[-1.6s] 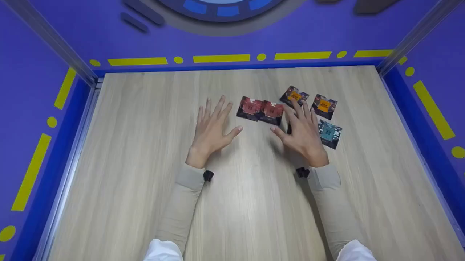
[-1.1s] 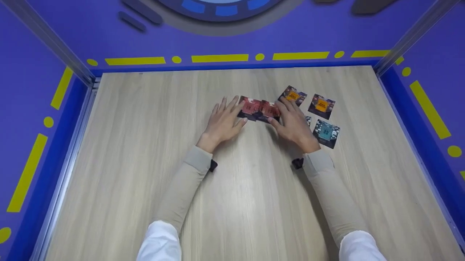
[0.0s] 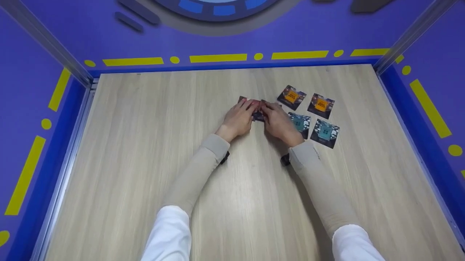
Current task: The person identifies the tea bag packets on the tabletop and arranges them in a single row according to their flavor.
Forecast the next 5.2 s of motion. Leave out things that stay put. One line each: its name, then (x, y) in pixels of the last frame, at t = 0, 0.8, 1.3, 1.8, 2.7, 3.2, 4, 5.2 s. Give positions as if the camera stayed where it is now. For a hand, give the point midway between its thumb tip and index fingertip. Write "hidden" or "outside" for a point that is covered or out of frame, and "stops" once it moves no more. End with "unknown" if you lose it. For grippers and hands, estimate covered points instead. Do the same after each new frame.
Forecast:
red tea bag packet: (248, 108) (238, 113) (222, 120) (205, 127) (176, 138) (161, 143) stops
red tea bag packet: (270, 112) (268, 112) (269, 111) (268, 112) (268, 112) (268, 112) (261, 116) (224, 130)
left hand: (257, 113) (248, 116) (232, 122) (215, 129) (186, 140) (172, 144) stops
right hand: (265, 113) (264, 112) (264, 114) (264, 115) (264, 115) (264, 115) (255, 120) (219, 136)

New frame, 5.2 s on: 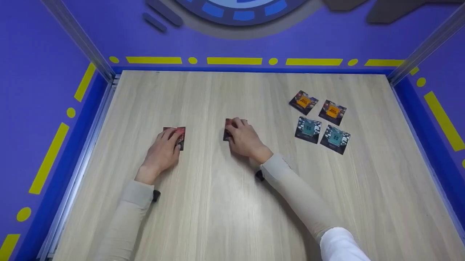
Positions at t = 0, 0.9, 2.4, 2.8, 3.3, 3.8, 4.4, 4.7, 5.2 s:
red tea bag packet: (235, 130) (209, 136) (196, 138) stops
right hand: (231, 135) (204, 141) (191, 145) (190, 145) (204, 139) (239, 126) (265, 123) (278, 124) (291, 127)

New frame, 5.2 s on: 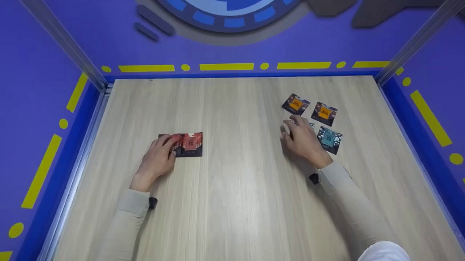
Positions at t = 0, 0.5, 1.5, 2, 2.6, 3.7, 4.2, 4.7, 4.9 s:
teal tea bag packet: (302, 133) (301, 132) (299, 132) (291, 132) (277, 133) (249, 137) (238, 139) (230, 141) (226, 141)
right hand: (285, 130) (294, 132) (294, 135) (287, 136) (272, 137) (246, 142) (234, 144) (226, 145) (222, 146)

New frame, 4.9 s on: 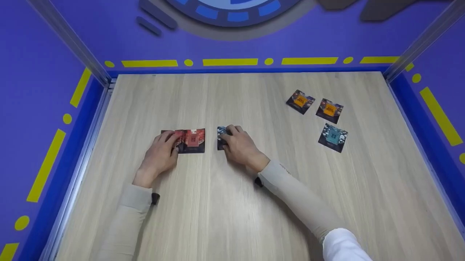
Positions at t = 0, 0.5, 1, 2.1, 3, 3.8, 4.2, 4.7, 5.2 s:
teal tea bag packet: (229, 138) (221, 139) (216, 140) stops
right hand: (225, 143) (217, 144) (212, 146) (216, 145) (261, 133) (301, 132) (315, 134) (328, 137) (328, 139)

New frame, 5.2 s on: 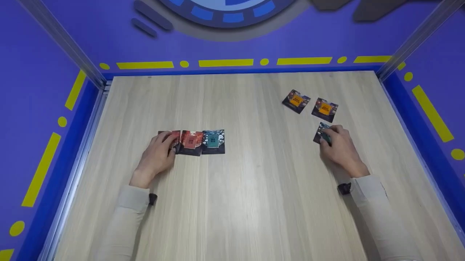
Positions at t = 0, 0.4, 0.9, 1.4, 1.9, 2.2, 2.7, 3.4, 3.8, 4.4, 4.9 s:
teal tea bag packet: (327, 136) (325, 136) (317, 135) (308, 135) (297, 137) (291, 137) (276, 138) (258, 139) (249, 139) (239, 140) (235, 141)
right hand: (324, 137) (321, 138) (313, 138) (303, 139) (292, 141) (285, 142) (271, 143) (253, 143) (245, 143) (235, 145) (230, 146)

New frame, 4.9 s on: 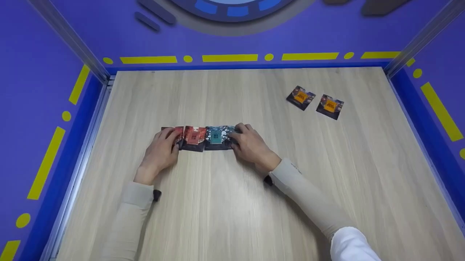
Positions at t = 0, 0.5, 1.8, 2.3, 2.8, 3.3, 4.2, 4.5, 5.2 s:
orange tea bag packet: (300, 98) (300, 98) (300, 98) (301, 98) (301, 98) (300, 100) (292, 111) (288, 115) (282, 124)
right hand: (233, 142) (236, 138) (284, 102) (295, 100) (297, 100) (295, 103) (287, 116) (283, 121) (276, 131)

